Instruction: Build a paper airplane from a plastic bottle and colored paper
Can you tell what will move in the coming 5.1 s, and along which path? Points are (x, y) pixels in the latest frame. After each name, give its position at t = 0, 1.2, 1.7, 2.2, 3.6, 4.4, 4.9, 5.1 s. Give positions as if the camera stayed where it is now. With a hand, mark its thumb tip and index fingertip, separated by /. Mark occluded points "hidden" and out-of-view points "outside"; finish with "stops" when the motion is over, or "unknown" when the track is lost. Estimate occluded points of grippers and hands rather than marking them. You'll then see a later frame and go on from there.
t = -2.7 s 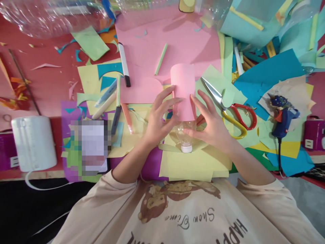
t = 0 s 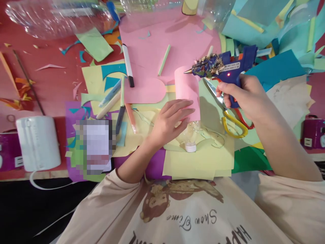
blue hot glue gun: (231, 69) (234, 70) (234, 71) (240, 72) (277, 102) stops
light green paper tail piece: hidden hidden hidden hidden (229, 99) (203, 58) (196, 66) (196, 66)
right hand: (215, 86)/(219, 92) (219, 87)/(223, 94) (218, 87)/(223, 96) (224, 89)/(228, 98) (223, 105)/(227, 93) (208, 52)/(201, 54) (201, 59)/(197, 69) (201, 60)/(198, 70)

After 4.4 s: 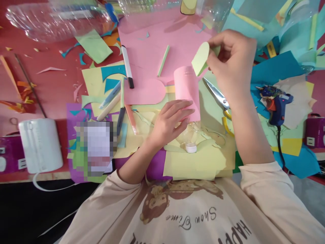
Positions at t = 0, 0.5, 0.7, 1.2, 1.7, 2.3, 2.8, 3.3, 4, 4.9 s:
plastic bottle wrapped in pink paper: (188, 104) (188, 104) (188, 104) (188, 104) (188, 104) (188, 104) (188, 105) (194, 112) (197, 119) (194, 120)
light green paper tail piece: (202, 58) (195, 67) (195, 67) (193, 69) (188, 74) (190, 73) (188, 74) (192, 79) (198, 87) (191, 87)
left hand: (186, 117)/(195, 113) (185, 117)/(194, 113) (185, 117)/(193, 113) (185, 117)/(194, 113) (185, 117)/(194, 113) (185, 117)/(195, 113) (185, 117)/(195, 113) (190, 124)/(199, 120) (192, 110)/(191, 104) (192, 113)/(192, 93)
right hand: (207, 52)/(200, 54) (200, 59)/(197, 69) (200, 60)/(198, 70) (198, 66)/(192, 73) (187, 72)/(179, 78) (208, 62)/(196, 54) (202, 74)/(192, 78) (198, 102)/(210, 67) (201, 104)/(205, 82) (197, 110)/(192, 89)

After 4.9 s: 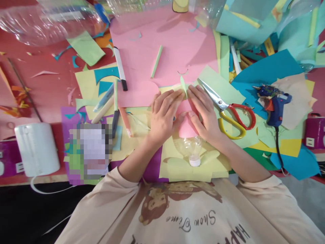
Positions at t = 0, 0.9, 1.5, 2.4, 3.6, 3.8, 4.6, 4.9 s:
left hand: (186, 115)/(185, 95) (188, 118)/(182, 90) (184, 115)/(183, 87) (185, 114)/(185, 89) (185, 114)/(186, 97) (185, 114)/(186, 95) (185, 115)/(183, 88) (184, 114)/(184, 92)
right hand: (190, 112)/(185, 92) (190, 113)/(189, 84) (189, 113)/(192, 83) (189, 111)/(191, 84) (190, 112)/(189, 87) (191, 112)/(188, 87) (189, 112)/(192, 83) (191, 112)/(189, 84)

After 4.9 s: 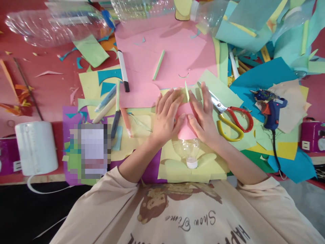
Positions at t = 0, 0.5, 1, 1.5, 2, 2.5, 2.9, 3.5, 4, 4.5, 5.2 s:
plastic bottle wrapped in pink paper: (187, 125) (187, 125) (187, 124) (187, 125) (186, 124) (187, 124) (188, 124) (187, 113) (189, 88) (185, 77) (180, 69)
light green paper tail piece: (187, 94) (186, 92) (188, 93) (183, 92) (185, 93) (185, 93) (181, 93) (172, 81) (146, 63) stops
rounded pink paper wing: (140, 95) (140, 95) (140, 95) (140, 95) (140, 95) (140, 95) (140, 95) (140, 95) (140, 95) (132, 94) (174, 135)
left hand: (184, 115)/(185, 94) (184, 115)/(186, 96) (184, 116)/(187, 96) (183, 115)/(187, 97) (185, 116)/(183, 92) (185, 116)/(182, 91) (184, 115)/(175, 87) (173, 107)/(158, 78) (120, 95)/(105, 75) (111, 85)/(95, 70) (175, 115)/(177, 108)
right hand: (191, 114)/(190, 87) (190, 115)/(194, 87) (190, 114)/(190, 88) (190, 115)/(188, 89) (189, 114)/(193, 86) (188, 115)/(191, 87) (194, 120)/(206, 87) (196, 141)/(201, 117) (208, 110)/(207, 87) (212, 91)/(210, 73) (197, 113)/(190, 96)

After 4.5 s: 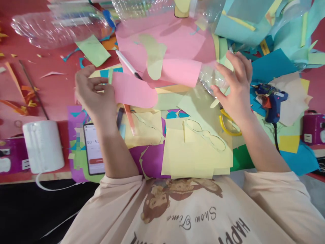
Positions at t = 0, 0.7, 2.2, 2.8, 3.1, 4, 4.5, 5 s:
plastic bottle wrapped in pink paper: (185, 73) (180, 65) stops
blue hot glue gun: (273, 100) (273, 100) (273, 100) (273, 100) (273, 100) (273, 99) (278, 95) (284, 99)
rounded pink paper wing: (135, 91) (176, 130) (202, 105) (185, 121) (185, 121) (186, 126) (186, 126) (185, 119)
left hand: (113, 83)/(98, 68) (177, 111)/(179, 104) (177, 103)/(180, 99) (180, 106)/(185, 116) (185, 107)/(185, 116) (190, 112)/(188, 121) (190, 112)/(189, 119) (186, 108)/(189, 107)
right hand: (213, 85)/(210, 68) (198, 108)/(191, 92) (212, 100)/(212, 101) (190, 117)/(198, 124) (204, 100)/(206, 114) (267, 111)/(276, 109) (281, 111)/(280, 112) (283, 112)/(279, 110)

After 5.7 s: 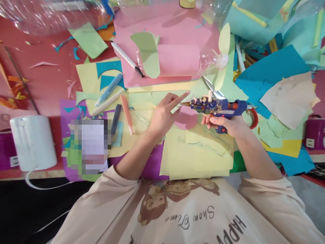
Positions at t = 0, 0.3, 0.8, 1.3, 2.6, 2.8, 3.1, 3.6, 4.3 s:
blue hot glue gun: (221, 108) (214, 117) (214, 116) (212, 117) (214, 114) (214, 114) (215, 113) (217, 111) (219, 110)
left hand: (177, 106)/(187, 93) (171, 110)/(188, 94) (171, 111)/(188, 95) (171, 110)/(188, 95) (173, 110)/(187, 94) (172, 110)/(187, 94) (173, 109)/(187, 94) (174, 108)/(187, 93) (175, 106)/(187, 93)
right hand: (206, 119)/(207, 124) (201, 126)/(204, 127) (201, 125)/(206, 128) (201, 125)/(204, 127) (202, 122)/(205, 124) (203, 122)/(207, 125) (203, 121)/(207, 124) (203, 120)/(207, 123) (205, 119)/(200, 115)

